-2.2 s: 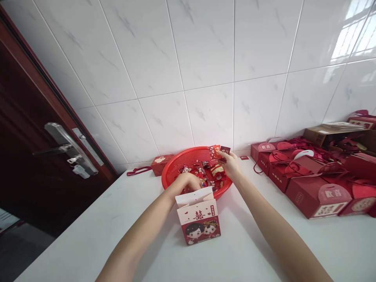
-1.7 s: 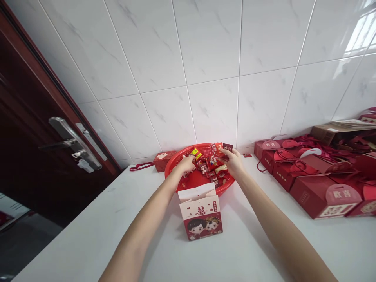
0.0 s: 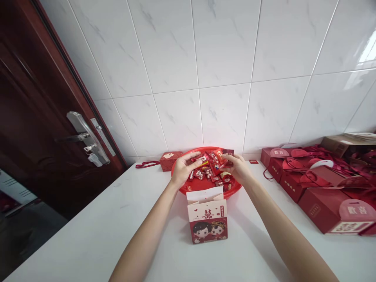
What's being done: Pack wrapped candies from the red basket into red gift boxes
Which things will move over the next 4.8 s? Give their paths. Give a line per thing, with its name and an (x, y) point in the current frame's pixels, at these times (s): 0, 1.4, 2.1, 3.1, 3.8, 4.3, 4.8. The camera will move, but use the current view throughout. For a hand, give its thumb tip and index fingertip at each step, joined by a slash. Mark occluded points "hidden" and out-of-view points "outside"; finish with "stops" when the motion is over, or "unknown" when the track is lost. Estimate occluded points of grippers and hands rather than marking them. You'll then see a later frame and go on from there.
gift box with cartoon wedding couple: (207, 218) (207, 218) (213, 220) (213, 221) (213, 220) (212, 220) (210, 208)
handful of red and white wrapped candies: (220, 158) (224, 166) (223, 185) (216, 194) hidden hidden hidden
left hand: (203, 162)/(201, 154) (199, 189)/(203, 191) (209, 212)/(213, 196) (209, 214)/(212, 191) (208, 214)/(212, 191) (208, 212)/(212, 191) (200, 188)/(212, 178)
right hand: (220, 156)/(224, 156) (219, 176)/(220, 167) (225, 185)/(219, 188) (213, 199)/(212, 201) (213, 185)/(219, 186) (211, 190)/(210, 191) (220, 180)/(218, 173)

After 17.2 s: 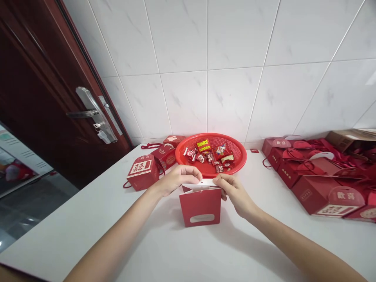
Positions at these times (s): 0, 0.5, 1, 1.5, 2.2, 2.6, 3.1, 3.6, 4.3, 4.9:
red gift box with oval window: (200, 205) (212, 203) stops
left hand: (200, 182)/(198, 181) (210, 151)/(214, 148) (203, 182)/(209, 170) (216, 176)/(221, 162) (215, 162)/(212, 161) (214, 153)/(212, 156) (215, 143)/(211, 145) (224, 149)/(221, 150) (219, 153)/(215, 151) (215, 155)/(214, 145)
right hand: (212, 177)/(221, 190) (236, 141)/(233, 148) (223, 165)/(213, 151) (216, 148)/(216, 137) (219, 161)/(220, 159) (226, 171)/(223, 162) (221, 140)/(222, 141) (222, 140)/(227, 141) (226, 136)/(228, 138) (219, 141)/(217, 142)

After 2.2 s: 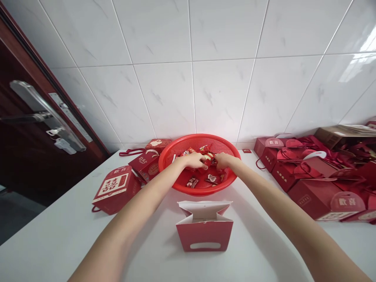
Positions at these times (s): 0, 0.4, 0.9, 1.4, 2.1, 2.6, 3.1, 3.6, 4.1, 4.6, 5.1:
red gift box with oval window: (204, 231) (204, 231) (204, 231) (204, 231) (204, 231) (204, 231) (207, 230) (206, 221) stops
handful of red wrapped candies: hidden hidden (220, 152) (222, 149) (223, 146) (213, 153) (238, 180) (229, 182) (223, 186) (221, 184) (220, 183)
left hand: (207, 169)/(204, 167) (205, 159)/(203, 163) (205, 148)/(201, 151) (216, 154)/(213, 155) (211, 159)/(206, 157) (206, 168)/(204, 154) (202, 210)/(209, 199) (191, 184)/(199, 182) (204, 212)/(206, 186) (203, 211)/(205, 186) (202, 211)/(205, 183)
right hand: (211, 165)/(212, 163) (219, 178)/(215, 168) (212, 145)/(214, 145) (214, 145)/(219, 146) (217, 140)/(220, 143) (209, 154)/(208, 152) (231, 186)/(231, 179) (224, 188)/(223, 185) (211, 193)/(210, 189) unknown

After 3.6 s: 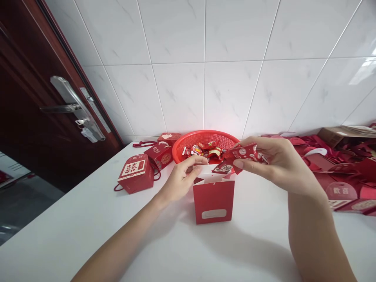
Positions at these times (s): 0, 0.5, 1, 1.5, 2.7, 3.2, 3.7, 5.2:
red gift box with oval window: (214, 199) (215, 202) (215, 201) (215, 200) (215, 199) (211, 189) (212, 189) outside
handful of red wrapped candies: (237, 157) (232, 163) (230, 162) (229, 161) hidden hidden hidden hidden
left hand: (203, 166)/(209, 166) (214, 188)/(215, 170) (213, 187)/(214, 170) (213, 187)/(214, 168) (212, 186)/(215, 167) (204, 168)/(201, 148) (198, 162)/(196, 161) (205, 170)/(203, 169)
right hand: (234, 161)/(232, 160) (222, 167)/(221, 166) unknown

